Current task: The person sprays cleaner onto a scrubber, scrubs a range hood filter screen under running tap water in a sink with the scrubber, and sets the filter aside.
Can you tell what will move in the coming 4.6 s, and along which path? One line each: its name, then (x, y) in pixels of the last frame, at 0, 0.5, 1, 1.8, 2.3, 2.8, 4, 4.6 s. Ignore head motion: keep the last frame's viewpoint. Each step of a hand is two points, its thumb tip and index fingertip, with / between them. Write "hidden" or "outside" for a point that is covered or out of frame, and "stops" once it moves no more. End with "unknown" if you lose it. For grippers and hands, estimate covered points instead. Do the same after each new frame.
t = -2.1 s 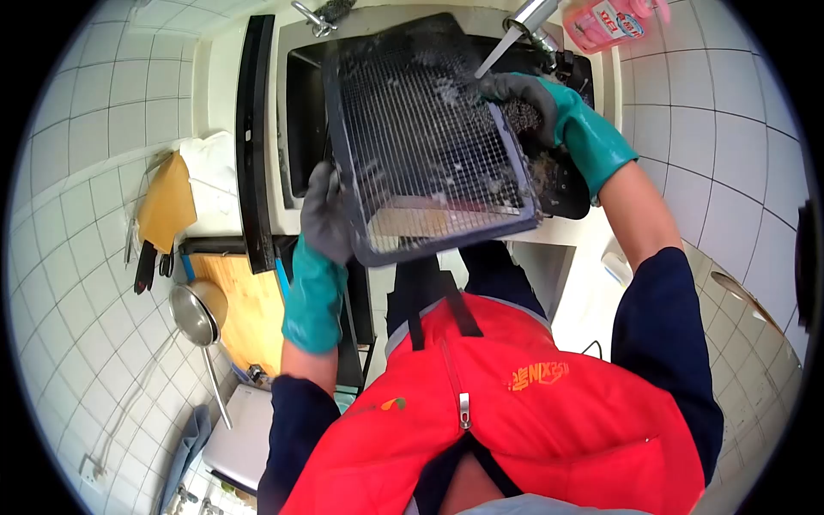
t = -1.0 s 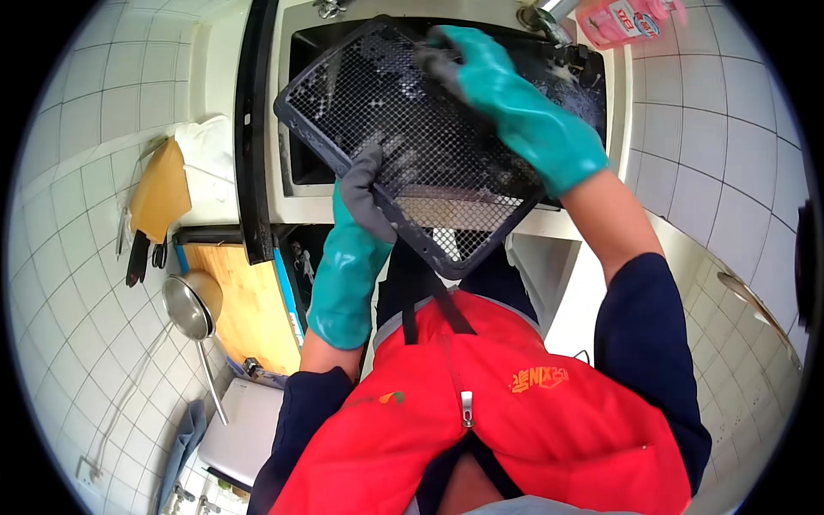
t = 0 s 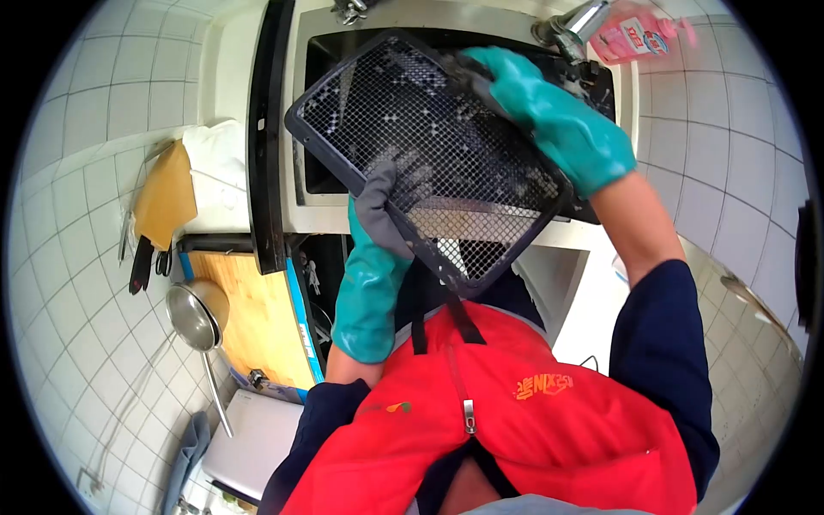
black mesh range hood filter: (427, 160) (410, 157) (403, 133) (430, 151) (390, 140) (433, 134) (420, 124) (419, 123)
steel wool scrubber: (463, 73) (500, 104) (552, 134) (545, 104) (572, 99) (583, 109) (516, 93) (450, 123)
left hand: (374, 185)/(385, 162) (357, 181)/(362, 153) (371, 172)/(379, 147) (257, 183)/(305, 166) (282, 202)/(302, 176) (321, 179)/(351, 152) (329, 173)/(358, 144) (344, 194)/(363, 150)
right hand: (466, 75)/(458, 61) (500, 109)/(486, 93) (558, 138)/(552, 115) (549, 87)/(528, 73) (571, 86)/(558, 69) (580, 100)/(577, 79) (523, 91)/(506, 67) (451, 127)/(435, 98)

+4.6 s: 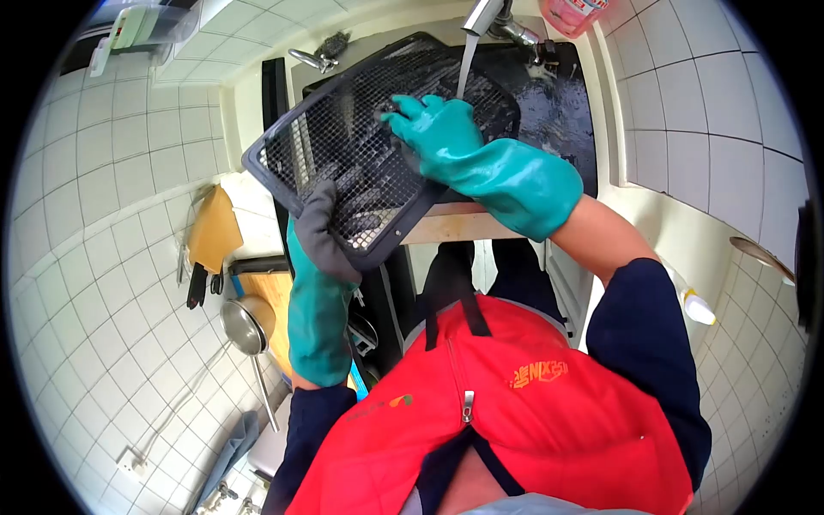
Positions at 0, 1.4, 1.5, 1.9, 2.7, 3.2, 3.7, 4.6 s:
black mesh range hood filter: (376, 142) (404, 181) (400, 180) (393, 181) (374, 178) (377, 169) (380, 178) (398, 185)
steel wool scrubber: (409, 135) (454, 100) (437, 102) (377, 117) (416, 102) (472, 110) (397, 63) (414, 109)
left hand: (331, 200)/(343, 169) (366, 219)/(384, 196) (360, 218)/(382, 192) (384, 227)/(385, 212) (361, 210)/(367, 190) (348, 213)/(361, 198) (368, 235)/(371, 212) (386, 246)/(370, 231)
right hand: (412, 138)/(392, 119) (454, 105)/(442, 92) (441, 108)/(426, 93) (387, 126)/(372, 114) (413, 104)/(407, 90) (478, 112)/(465, 92) (395, 62)/(387, 50) (397, 104)/(391, 89)

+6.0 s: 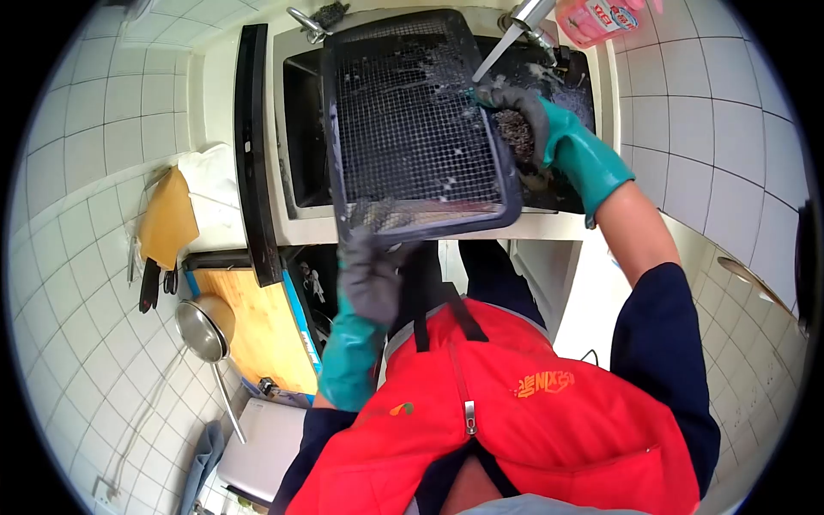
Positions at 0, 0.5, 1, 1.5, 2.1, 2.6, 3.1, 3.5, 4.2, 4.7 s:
black mesh range hood filter: (415, 129) (415, 158) (397, 168) (390, 198) (393, 181) (399, 180) (393, 168) (367, 174) (386, 173) (413, 175)
steel wool scrubber: (514, 131) (527, 124) (459, 117) (379, 66) (466, 109) (547, 91) (487, 144) (324, 163) (328, 189) (383, 108)
chrome faucet handle: (560, 54) (560, 54) (560, 54) (560, 54) (560, 54) (541, 43) (542, 59) stops
left hand: (357, 231)/(376, 205) (379, 198)/(400, 182) (372, 215)/(385, 192) (378, 252)/(387, 230) (370, 234)/(384, 221) (371, 233)/(382, 217) (354, 209)/(369, 197) (354, 196)/(366, 181) (379, 202)/(387, 188) (387, 211)/(391, 193)
right hand: (523, 176)/(472, 105) (505, 83)/(502, 75) (460, 121)/(457, 91) (370, 59)/(379, 51) (474, 96)/(467, 78) (531, 67)/(530, 55) (461, 116)/(470, 90) (332, 156)/(314, 134) (336, 175)/(322, 179) (379, 100)/(366, 85)

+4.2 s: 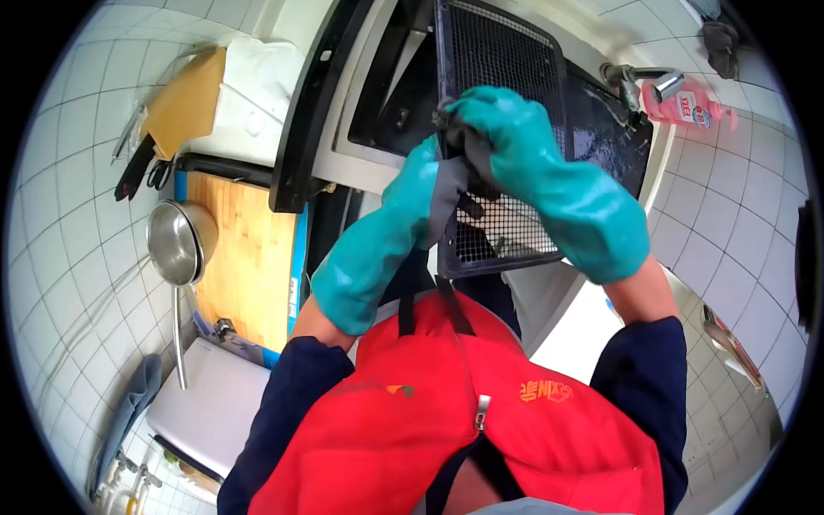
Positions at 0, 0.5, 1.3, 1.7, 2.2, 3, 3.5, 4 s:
black mesh range hood filter: (502, 139) (521, 153) (533, 153) (533, 150) (538, 179) (538, 174) (514, 166) (501, 153)
steel wool scrubber: (451, 125) (520, 83) (465, 112) (484, 114) (518, 29) (538, 36) (531, 48) (633, 144)
left hand: (486, 162)/(491, 153) (482, 174)/(489, 159) (499, 194)/(520, 175) (510, 181)/(520, 165) (495, 202)/(506, 193) (498, 203)/(507, 194) (470, 202)/(486, 193) (448, 169)/(460, 166)
right hand: (466, 116)/(452, 113) (522, 75)/(512, 55) (484, 111)/(467, 95) (491, 113)/(479, 98) (512, 21)/(513, 8) (538, 34)/(530, 22) (528, 45)/(527, 36) (628, 125)/(632, 116)

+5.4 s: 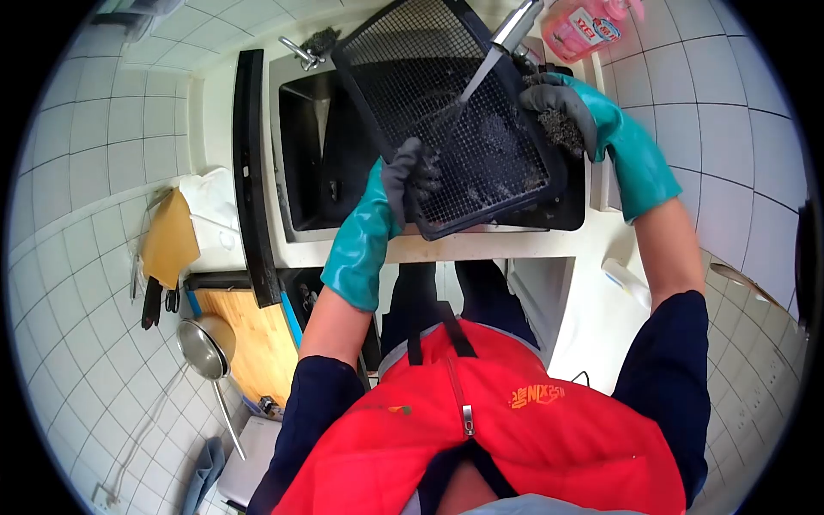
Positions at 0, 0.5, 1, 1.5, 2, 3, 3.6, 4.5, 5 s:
black mesh range hood filter: (451, 113) (457, 107) (436, 122) (419, 171) (381, 190) (352, 200) (315, 207) (294, 214) (281, 214)
steel wool scrubber: (560, 129) (566, 131) (542, 173) (557, 172) (437, 120) (344, 143) (368, 155) (291, 151) (345, 139)
left hand: (416, 149)/(426, 155) (383, 114)/(409, 109) (363, 109)/(390, 109) (347, 166)/(361, 155) (335, 205)/(339, 186) (326, 206)/(322, 196) (290, 222)/(290, 206) (277, 219)/(281, 212) (267, 227)/(263, 224)
right hand: (537, 98)/(519, 98) (545, 105)/(533, 114) (525, 169)/(509, 141) (544, 132)/(540, 129) (431, 116)/(429, 105) (357, 148)/(349, 137) (372, 153)/(357, 137) (307, 155)/(297, 153) (341, 143)/(334, 129)

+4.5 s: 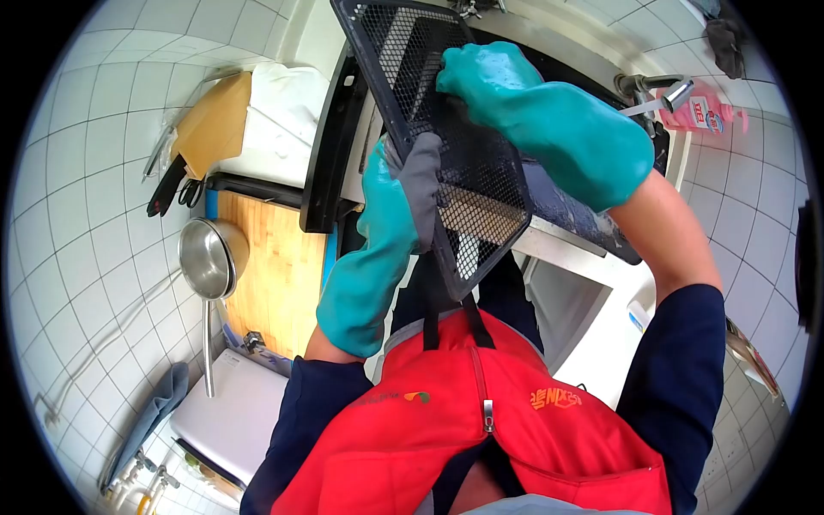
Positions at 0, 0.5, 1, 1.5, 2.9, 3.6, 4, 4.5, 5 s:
black mesh range hood filter: (444, 142) (419, 135) (430, 140) (475, 29) (671, 55) (686, 54) (658, 42) (682, 54) hidden
steel wool scrubber: (444, 80) (506, 99) (428, 89) (556, 174) (642, 254) (634, 252) (640, 247) (639, 242) hidden
left hand: (428, 137)/(423, 132) (397, 141)/(388, 137) (405, 153)/(403, 140) (407, 98)/(411, 62) (662, 30)/(646, 13) (697, 39)/(684, 28) (656, 21)/(653, 13) (679, 31)/(672, 19) unknown
right hand: (463, 92)/(446, 85) (501, 100)/(498, 83) (436, 97)/(427, 86) (554, 169)/(557, 157) (636, 246)/(637, 234) (632, 243)/(627, 229) (638, 238)/(634, 220) (636, 229)/(633, 214) unknown

